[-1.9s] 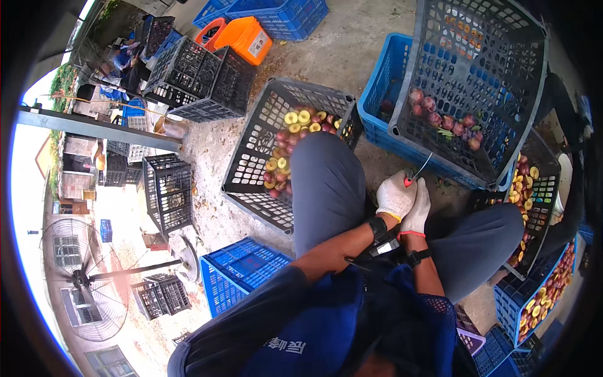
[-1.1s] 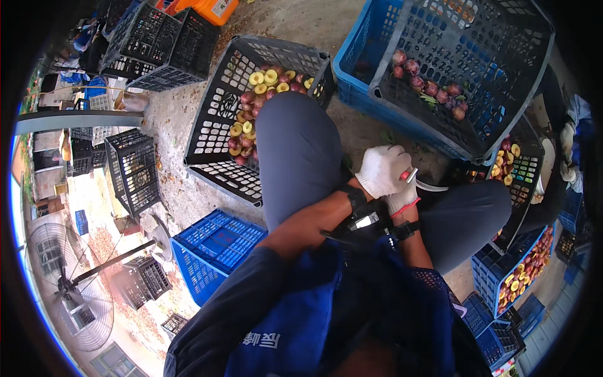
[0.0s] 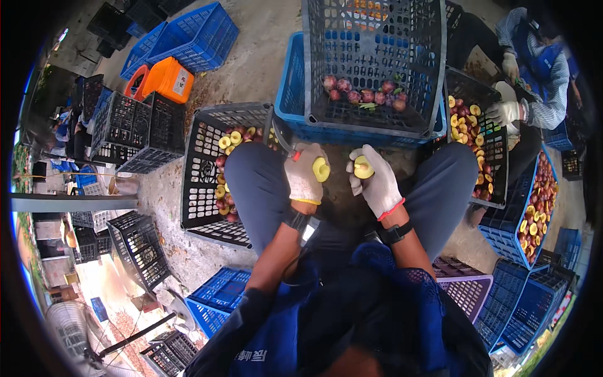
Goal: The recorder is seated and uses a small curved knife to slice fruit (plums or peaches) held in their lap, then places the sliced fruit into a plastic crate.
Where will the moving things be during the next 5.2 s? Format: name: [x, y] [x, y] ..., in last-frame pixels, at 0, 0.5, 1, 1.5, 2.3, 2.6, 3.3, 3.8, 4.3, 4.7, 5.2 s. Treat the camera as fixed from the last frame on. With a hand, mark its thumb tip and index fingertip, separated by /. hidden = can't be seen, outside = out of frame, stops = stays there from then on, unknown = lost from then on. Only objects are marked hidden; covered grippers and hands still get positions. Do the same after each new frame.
curved knife with red handle: [290, 151] [161, 152] [251, 108] [257, 105] [340, 152] [336, 169] [339, 182] [332, 182] [332, 168] [320, 175] [348, 185]
red and yellow plum: hidden hidden hidden hidden [358, 150] [359, 166] [352, 179] [345, 181] [339, 173] [356, 164] [361, 167]
left hand: [320, 147]/[320, 154] [181, 128]/[194, 134] [268, 96]/[273, 107] [273, 92]/[279, 104] [356, 156]/[351, 147] [352, 181]/[345, 165] [356, 195]/[344, 176] [348, 205]/[345, 196] [347, 196]/[348, 193] [343, 198]/[349, 202] [348, 189]/[349, 189]
right hand: [374, 148]/[360, 159] [511, 113]/[514, 109] [339, 77]/[345, 70] [332, 86]/[337, 78] [369, 134]/[355, 139] [370, 152]/[358, 153] [338, 195]/[343, 174] [331, 197]/[337, 183] [329, 182]/[330, 173] [365, 150]/[351, 155] [383, 159]/[354, 152]

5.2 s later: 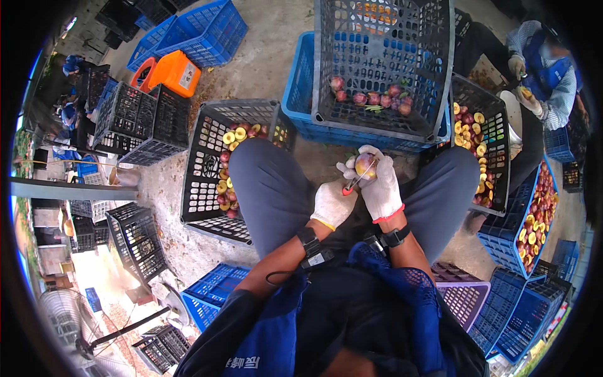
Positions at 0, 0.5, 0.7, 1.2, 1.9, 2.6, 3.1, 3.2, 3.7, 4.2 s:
curved knife with red handle: [352, 185] [357, 174] [359, 174] [351, 187] [352, 177] [346, 178] [345, 196] [349, 195] [349, 196] [323, 174]
red and yellow plum: [367, 167] [360, 173] [361, 172] [362, 173] [353, 181] [356, 184] [359, 192] [365, 191] [365, 184] [349, 189]
left hand: [352, 189]/[353, 189] [357, 185]/[356, 179] [359, 187]/[359, 178] [355, 193]/[358, 191] [357, 200]/[359, 195] [347, 198]/[348, 196] [356, 202]/[353, 199] [357, 203]/[351, 201] [357, 205]/[348, 202] [338, 178]/[341, 177]
right hand: [389, 159]/[360, 152] [344, 186]/[349, 163] [345, 187]/[351, 164] [351, 179]/[349, 163] [344, 194]/[349, 173] [344, 199]/[359, 170] [344, 211]/[358, 178] [346, 210]/[364, 177] [350, 204]/[363, 170] [339, 207]/[346, 168]

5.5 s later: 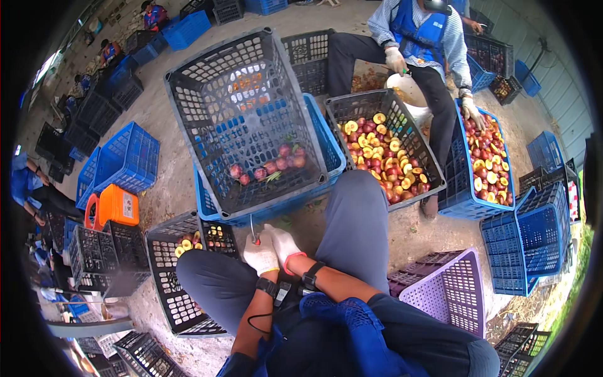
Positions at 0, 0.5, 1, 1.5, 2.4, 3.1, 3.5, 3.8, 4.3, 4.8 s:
curved knife with red handle: [254, 236] [257, 235] [264, 235] [281, 246] [235, 259] [260, 263] [264, 249] [265, 247] [266, 254] [268, 270]
red and yellow plum: hidden hidden hidden hidden [265, 245] [258, 246] [256, 253] [258, 252] [258, 258] [259, 265]
left hand: [264, 233]/[265, 238] [268, 235]/[269, 240] [265, 237]/[263, 239] [274, 247]/[269, 247] [251, 258]/[251, 254] [266, 263]/[265, 261] [269, 261]/[268, 260] [272, 258]/[271, 256] [273, 260]/[273, 256] [276, 265]/[275, 265]
right hand: [267, 230]/[265, 234] [270, 232]/[272, 237] [275, 240]/[271, 242] [277, 243]/[272, 248] [260, 261]/[256, 238] [253, 264]/[249, 240] [252, 270]/[250, 247] [251, 272]/[250, 245] [257, 278]/[249, 252] [260, 285]/[250, 257]

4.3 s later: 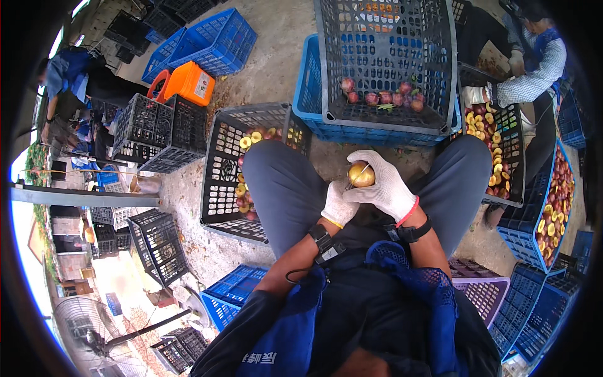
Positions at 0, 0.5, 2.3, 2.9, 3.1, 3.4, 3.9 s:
curved knife with red handle: [358, 175] [354, 193] [332, 155] [357, 151] [364, 154] [371, 168] [339, 153]
left hand: [363, 186]/[365, 181] [366, 191]/[363, 191] [346, 160]/[345, 163] [355, 156]/[349, 156] [360, 158]/[353, 156] [364, 168]/[357, 164] [349, 149]/[346, 156]
right hand: [351, 196]/[354, 164] [352, 205]/[358, 169] [348, 156]/[345, 156] [364, 154]/[351, 156] [360, 156]/[350, 155] [349, 149]/[340, 149] [360, 155]/[351, 156]

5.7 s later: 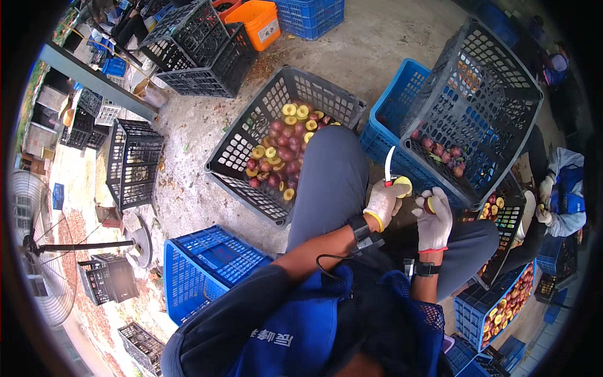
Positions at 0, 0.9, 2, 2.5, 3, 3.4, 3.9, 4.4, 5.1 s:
curved knife with red handle: [388, 175] [344, 145] [405, 115] [402, 108] [436, 187] [437, 206] [428, 198] [421, 195] [413, 191]
red and yellow plum: [431, 205] [519, 225] hidden hidden hidden hidden hidden hidden hidden
yellow-fleshed plum half: [402, 187] [373, 149] hidden hidden hidden hidden hidden hidden hidden
purple-red plum: hidden hidden hidden hidden [447, 191] hidden hidden hidden [436, 199]
left hand: [404, 181]/[403, 184] [377, 147]/[375, 140] [416, 115]/[414, 117] [411, 110]/[406, 115] [439, 191]/[446, 174] [427, 203]/[430, 196] [420, 200]/[422, 188] [416, 198]/[412, 188] [413, 203]/[412, 199]
right hand: [434, 197]/[432, 186] [521, 218]/[525, 211] [415, 117]/[415, 115] [429, 107]/[430, 110] [462, 172]/[442, 172] [433, 197]/[430, 188] [436, 192]/[434, 186] [430, 190]/[424, 186] [453, 198]/[438, 189]

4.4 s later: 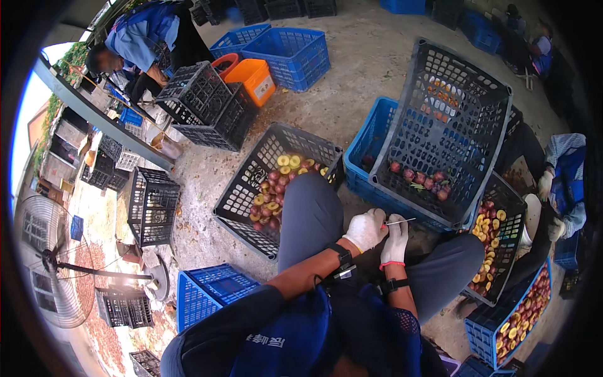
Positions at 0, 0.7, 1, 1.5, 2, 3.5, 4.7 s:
curved knife with red handle: [390, 223] [380, 220] [380, 225] [384, 225] [383, 221] [379, 220] [380, 233]
purple-red plum: hidden [404, 225] [405, 225] [390, 229] hidden [377, 233] [403, 222]
left hand: [385, 226]/[380, 218] [380, 231]/[380, 228] [383, 231]/[380, 235] [381, 226]/[382, 242] [383, 229]/[379, 235] [375, 226]/[376, 232] [387, 245]/[377, 248]
right hand: [395, 217]/[392, 215] [421, 222]/[407, 216] [421, 223]/[405, 216] [401, 224]/[393, 220] [392, 222]/[388, 218] [383, 217]/[374, 222] [418, 221]/[408, 210]

